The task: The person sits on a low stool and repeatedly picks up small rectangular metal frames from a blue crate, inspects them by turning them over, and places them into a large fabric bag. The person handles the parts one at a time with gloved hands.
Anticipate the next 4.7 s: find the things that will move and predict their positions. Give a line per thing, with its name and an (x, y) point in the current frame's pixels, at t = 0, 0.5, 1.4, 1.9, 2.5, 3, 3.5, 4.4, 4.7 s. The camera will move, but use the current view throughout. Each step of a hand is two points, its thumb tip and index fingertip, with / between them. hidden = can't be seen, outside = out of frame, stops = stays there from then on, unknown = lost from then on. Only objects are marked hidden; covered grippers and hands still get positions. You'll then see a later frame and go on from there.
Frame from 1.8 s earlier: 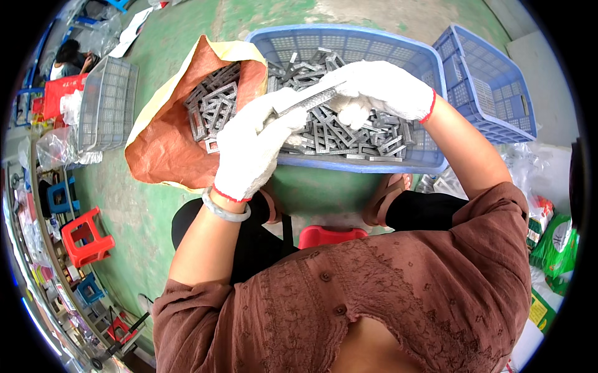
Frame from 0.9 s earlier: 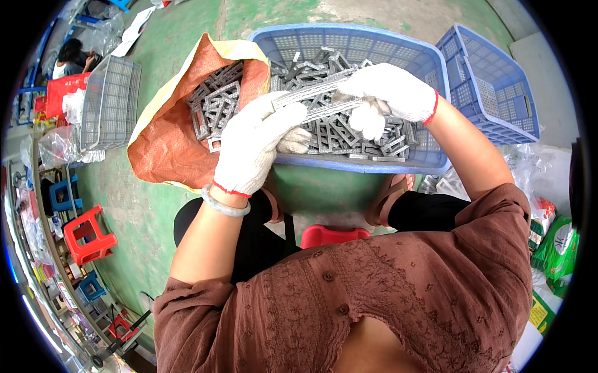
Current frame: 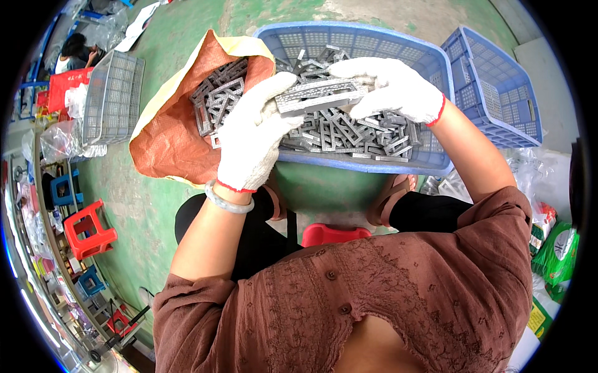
grey rectangular metal frame: hidden hidden hidden (337, 94) (329, 101) (323, 97) (323, 99) (315, 98) (315, 98)
left hand: (296, 120)/(290, 81) (276, 110)/(276, 88) (237, 92)/(242, 82) (313, 107)/(292, 94) (308, 116)/(309, 101) (306, 110)/(305, 96) (310, 112)/(306, 95) (301, 106)/(301, 89) (301, 105)/(301, 89)
right hand: (360, 111)/(333, 72) (355, 94)/(333, 65) (362, 96)/(380, 98) (351, 104)/(343, 81) (356, 112)/(339, 91) (356, 108)/(339, 85) (351, 84)/(342, 98) (355, 87)/(340, 82) (357, 87)/(340, 85)

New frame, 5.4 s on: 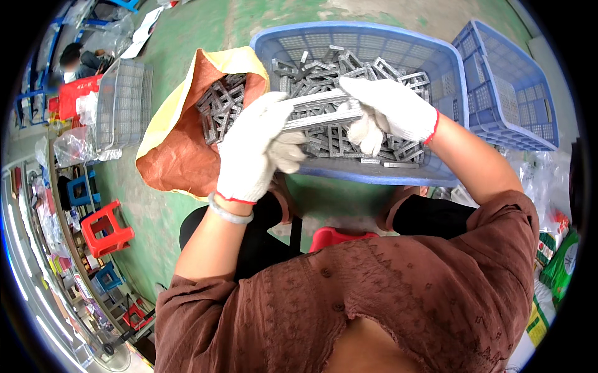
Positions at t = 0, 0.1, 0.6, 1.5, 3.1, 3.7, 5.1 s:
grey rectangular metal frame: (320, 110) (295, 110) hidden hidden hidden hidden hidden
grey rectangular metal frame: hidden hidden hidden hidden (340, 169) (313, 137) (323, 157)
grey rectangular metal frame: hidden hidden hidden hidden (388, 115) (384, 125) (407, 112)
left hand: (276, 110)/(281, 96) (248, 103)/(254, 91) (210, 110)/(212, 100) (246, 119)/(241, 105) (284, 151)/(300, 122) (277, 161)/(261, 83) (284, 175)/(242, 88)
right hand: (347, 83)/(346, 109) (353, 72)/(367, 96) (360, 75)/(361, 63) (357, 81)/(352, 70) (369, 114)/(366, 143) (369, 146)/(353, 140) (380, 155)/(377, 150)

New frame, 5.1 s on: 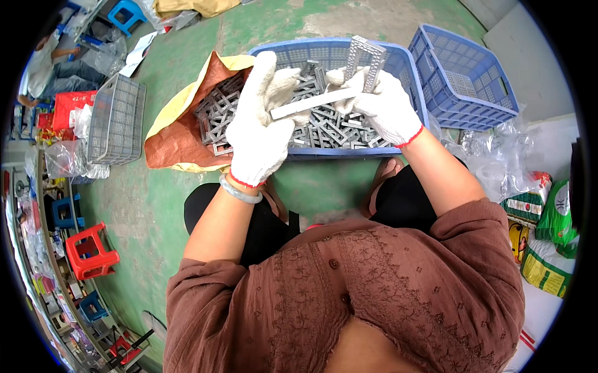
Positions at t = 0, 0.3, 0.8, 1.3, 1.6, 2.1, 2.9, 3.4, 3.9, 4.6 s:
grey rectangular metal frame: (313, 103) (312, 100) (298, 109) (284, 120) (285, 123) (288, 121) (297, 129) (303, 130) (299, 125) (294, 126)
grey rectangular metal frame: (363, 69) (367, 69) (354, 102) (330, 176) (322, 186) (316, 185) (352, 154) (341, 154) (342, 133) (346, 110)
left hand: (286, 118)/(261, 58) (294, 111)/(285, 74) (278, 93)/(270, 63) (272, 87)/(270, 63) (275, 85)/(282, 62) (288, 87)/(293, 70) (291, 98)/(292, 79) (294, 100)/(297, 80) (296, 99)/(297, 85) (291, 98)/(297, 87)
right hand: (351, 102)/(349, 97) (352, 105)/(348, 96) (352, 115)/(331, 93) (336, 151)/(331, 148) (332, 158)/(317, 147) (328, 161)/(319, 153) (343, 156)/(329, 148) (345, 149)/(337, 148) (348, 151)/(324, 135) (339, 142)/(319, 111)

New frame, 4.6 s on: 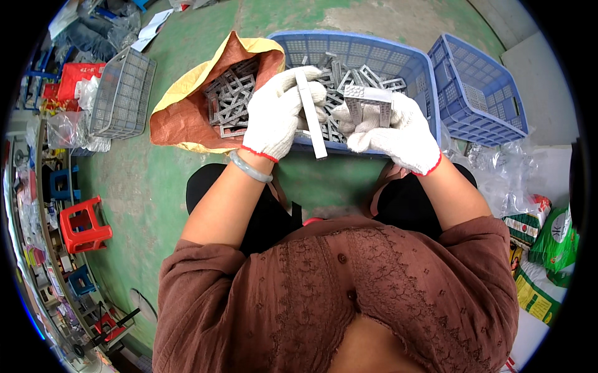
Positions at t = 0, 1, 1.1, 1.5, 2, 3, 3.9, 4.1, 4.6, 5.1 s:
grey rectangular metal frame: (368, 105) (339, 100) (337, 109) (326, 97) (321, 91) (279, 72) hidden hidden hidden hidden
left hand: (312, 87)/(318, 76) (326, 96)/(330, 74) (322, 97)/(330, 78) (303, 82)/(313, 69) (299, 81)/(306, 66) (241, 68)/(252, 64) (243, 70)/(247, 71) (246, 74)/(250, 75) (256, 75)/(258, 77) (274, 74)/(274, 69)
right hand: (358, 136)/(340, 103) (339, 146)/(338, 129) (338, 158)/(334, 132) (346, 142)/(327, 105) (347, 125)/(333, 93) (374, 63)/(369, 73) (328, 86)/(343, 75) (330, 82)/(341, 77) (329, 81)/(335, 77) (338, 71)/(336, 58)

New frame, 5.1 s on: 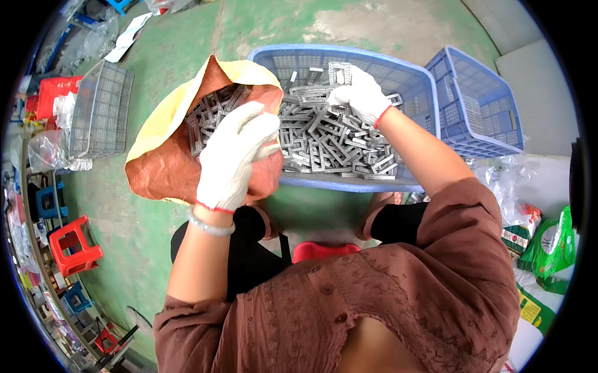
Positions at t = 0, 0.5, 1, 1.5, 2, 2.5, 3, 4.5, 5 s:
grey rectangular metal frame: (324, 114) (340, 146) (339, 148) (351, 142) (343, 147) (282, 124) (244, 152) (244, 152) hidden
grey rectangular metal frame: (340, 78) (388, 139) (391, 149) (396, 147) (403, 131) (389, 147) (394, 151) (369, 165) (361, 164)
left hand: (263, 123)/(261, 108) (303, 152)/(307, 124) (300, 158)/(304, 128) (325, 163)/(332, 137) (331, 170)/(307, 111) (267, 152)/(225, 85) (355, 184)/(348, 148) (345, 197)/(328, 116) (336, 187)/(320, 128)
right hand: (334, 97)/(331, 80) (366, 164)/(371, 115) (376, 159)/(380, 128) (385, 152)/(390, 123) (382, 151)/(397, 112) (396, 150)/(395, 123) (414, 158)/(411, 131) (401, 156)/(390, 113) (393, 148)/(397, 99)

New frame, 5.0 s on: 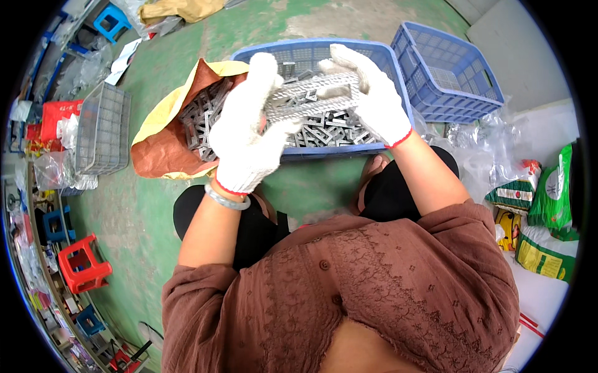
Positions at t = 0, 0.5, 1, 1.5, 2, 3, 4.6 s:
left hand: (293, 117)/(263, 64) (194, 107)/(187, 86) (232, 106)/(215, 86) (238, 122)/(224, 99) (243, 123)/(228, 104) (242, 134)/(234, 107) (252, 134)/(242, 108)
right hand: (339, 86)/(336, 52) (350, 66)/(354, 51) (337, 95)/(345, 86) (323, 95)/(339, 83) (324, 91)/(336, 85) (325, 92)/(340, 81) (328, 96)/(334, 71)

